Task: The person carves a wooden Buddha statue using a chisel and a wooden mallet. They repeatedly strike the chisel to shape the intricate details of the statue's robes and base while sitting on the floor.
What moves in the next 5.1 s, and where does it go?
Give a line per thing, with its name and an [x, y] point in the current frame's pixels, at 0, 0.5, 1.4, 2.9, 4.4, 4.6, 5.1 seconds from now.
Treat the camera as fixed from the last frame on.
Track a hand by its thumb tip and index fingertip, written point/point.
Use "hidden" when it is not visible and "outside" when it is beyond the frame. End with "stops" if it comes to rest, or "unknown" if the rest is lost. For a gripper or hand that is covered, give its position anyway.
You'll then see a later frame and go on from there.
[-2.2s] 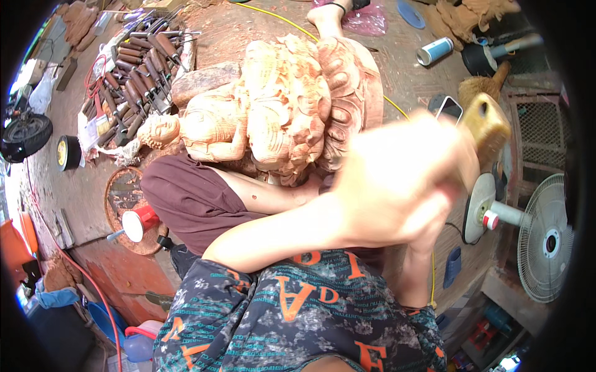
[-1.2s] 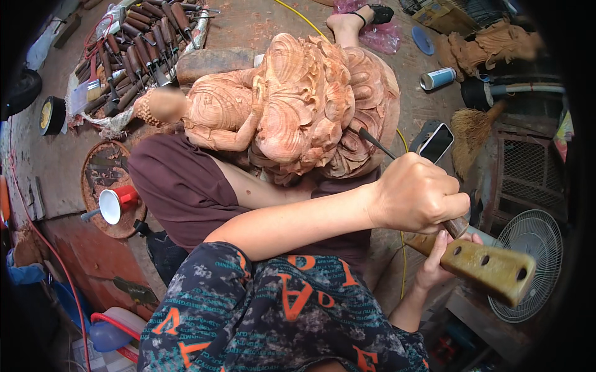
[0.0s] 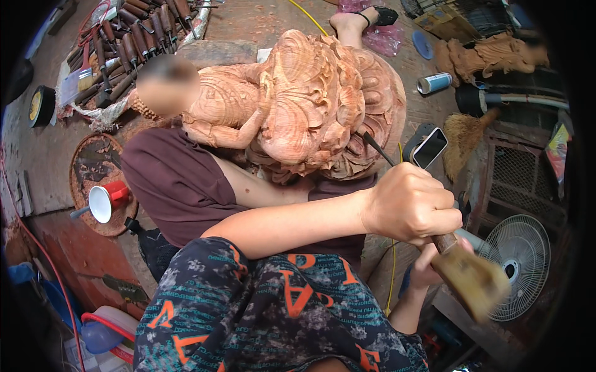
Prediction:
flat wooden mallet with holes: [466, 276] [458, 277] [463, 265] [489, 241] [496, 182] [506, 198] [447, 170]
wood-handled chisel with slim blade: [414, 198] [409, 195] [405, 191] [426, 174] [435, 122] [437, 129] [428, 130]
left hand: [450, 230]/[435, 220] [446, 224]/[425, 213] [446, 226]/[421, 215] [465, 193]/[458, 187] [469, 143]/[458, 139] [466, 152]/[446, 156] [449, 154]/[436, 155]
right hand: [433, 244]/[463, 237] [433, 237]/[450, 236] [439, 242]/[444, 244] [460, 222]/[475, 215] [458, 200]/[483, 180] [471, 203]/[478, 205] [457, 192]/[485, 172]

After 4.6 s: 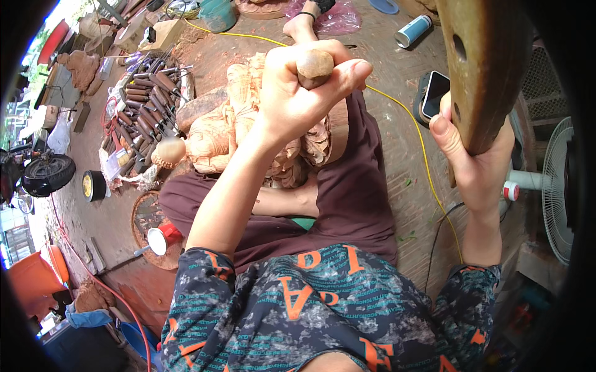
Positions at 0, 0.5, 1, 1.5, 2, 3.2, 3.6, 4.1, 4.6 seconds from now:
flat wooden mallet with holes: [480, 79] [390, 98] [470, 102] [442, 75] [451, 75] [471, 77] [462, 81] [468, 79] [397, 59]
wood-handled chisel with slim blade: [313, 69] [313, 76] [313, 82] [310, 82] [288, 82] [302, 68] [296, 68] [285, 67] [277, 75]
left hand: [364, 63]/[360, 84] [358, 79]/[346, 90] [360, 83]/[342, 95] [348, 87]/[337, 80] [328, 71]/[322, 88] [341, 62]/[334, 78] [340, 59]/[332, 79] [325, 59]/[321, 71] [318, 60]/[310, 76]
right hand: [434, 115]/[449, 113] [430, 116]/[436, 70] [441, 114]/[447, 69] [435, 115]/[440, 67] [433, 108]/[446, 65] [440, 96]/[448, 78] [433, 97]/[439, 69] [441, 85]/[447, 67] [437, 98]/[425, 48]

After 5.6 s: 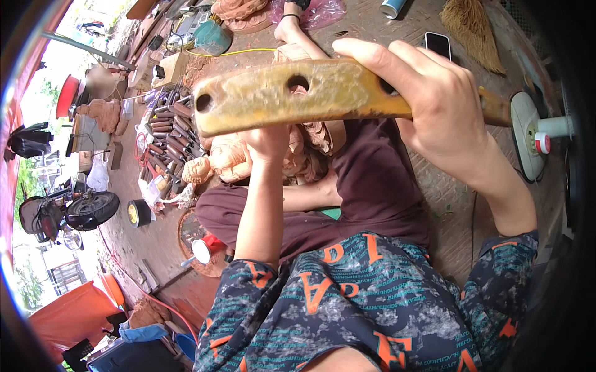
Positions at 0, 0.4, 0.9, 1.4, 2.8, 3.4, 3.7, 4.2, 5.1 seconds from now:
flat wooden mallet with holes: [331, 93] [313, 60] [286, 39] [313, 83] [340, 125] [322, 125] [310, 85] [339, 235] [334, 224]
wood-handled chisel with slim blade: hidden hidden [248, 110] [235, 133] hidden hidden [250, 161] [276, 153] [247, 160]
left hand: [271, 91]/[264, 88] [271, 88]/[274, 78] [269, 89]/[270, 80] [261, 104]/[254, 95] [296, 113]/[282, 96] [280, 129]/[255, 110] [252, 138]/[268, 120] [286, 147]/[294, 136] [245, 168]/[265, 142]
right hand: [405, 84]/[355, 43] [392, 66]/[355, 14] [378, 73]/[351, 14] [386, 80]/[337, 43] [353, 111]/[318, 80] [369, 100]/[321, 77] [385, 131]/[351, 67] [379, 179]/[358, 170] [373, 191]/[356, 175]

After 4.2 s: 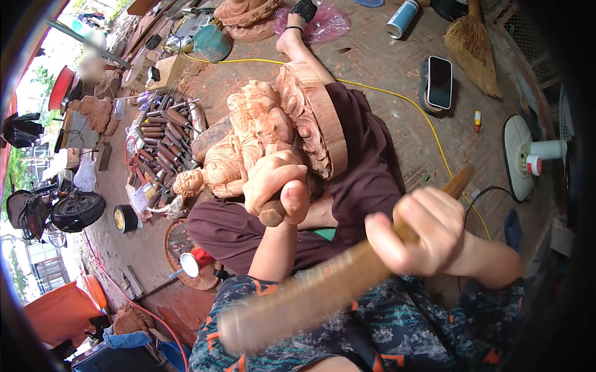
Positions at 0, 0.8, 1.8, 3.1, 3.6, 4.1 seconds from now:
flat wooden mallet with holes: [345, 274] [338, 260] [356, 215] [360, 152] [365, 145] [446, 105]
wood-handled chisel with slim blade: [281, 186] [254, 196] [214, 207] hidden hidden hidden
wood-handled gouge with flared tip: hidden hidden hidden [185, 151] [187, 124] [343, 136]
left hand: [294, 182]/[300, 167] [253, 207]/[272, 176] [208, 187]/[214, 171] [192, 150]/[182, 145] [160, 108]/[168, 89] [396, 131]/[364, 120]
right hand: [385, 219]/[369, 214] [377, 228]/[364, 215] [377, 233]/[377, 202] [345, 196]/[351, 169] [350, 192]/[355, 160] [422, 150]/[435, 99]

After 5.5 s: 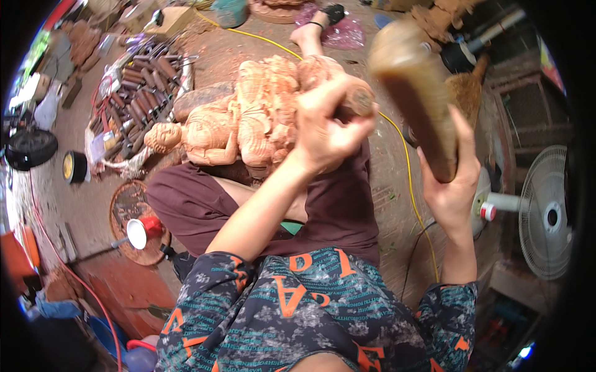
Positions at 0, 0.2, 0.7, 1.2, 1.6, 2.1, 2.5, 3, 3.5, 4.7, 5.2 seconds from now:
flat wooden mallet with holes: [419, 107] [390, 116] [386, 115] [384, 150] [382, 159] [379, 130] [358, 141] [374, 159] [382, 165] [430, 161] [403, 160]
wood-handled gouge with flared tip: [346, 100] [329, 107] [283, 128] [277, 139] [273, 147] [268, 158] [292, 171] [318, 184] [340, 196] [369, 176] [376, 147]
left hand: [369, 108]/[366, 93] [360, 111]/[353, 90] [320, 107]/[313, 101] [323, 112]/[316, 97] [320, 113]/[314, 94] [284, 119]/[288, 134] [313, 130]/[308, 124] [331, 137]/[321, 128] [376, 180]/[360, 174] [414, 184]/[396, 183] [425, 163]/[403, 155]
right hand: [429, 147]/[444, 103] [426, 153]/[429, 102] [417, 160]/[423, 113] [400, 155]/[408, 107] [397, 152]/[417, 109] [410, 153]/[411, 106] [406, 169]/[417, 113] [396, 166]/[402, 118] [390, 189]/[400, 154] [389, 200]/[411, 170] [389, 193]/[393, 173]

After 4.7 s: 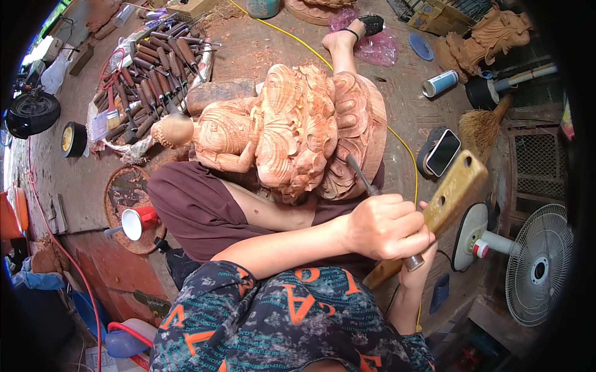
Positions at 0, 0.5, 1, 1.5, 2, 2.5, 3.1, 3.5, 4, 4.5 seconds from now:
flat wooden mallet with holes: [442, 206] [415, 197] [388, 190] [376, 196] [377, 195] [404, 181] [326, 106] [297, 143] [410, 179] [422, 182]
wood-handled gouge with flared tip: [386, 219] [401, 193] [372, 272] [223, 121] [155, 77] hidden hidden hidden hidden hidden
wood-handled chisel with dark blade: hidden hidden hidden hidden hidden [300, 118] [295, 192] [293, 223] hidden hidden
left hand: [427, 234]/[411, 231] [444, 219]/[426, 208] [394, 278]/[395, 269] [179, 82]/[193, 67] [164, 67]/[150, 56] [290, 102]/[289, 110] [270, 139]/[291, 104] [322, 182]/[341, 152] [320, 150]/[323, 112] [335, 148]/[329, 104]
right hand: [397, 237]/[422, 210] [396, 228]/[403, 207] [361, 223]/[375, 193] [352, 221]/[364, 190] [353, 221]/[365, 195] [377, 212]/[390, 182] [403, 180]/[406, 81] [409, 197]/[403, 80] [420, 178]/[404, 89] [446, 180]/[435, 121]

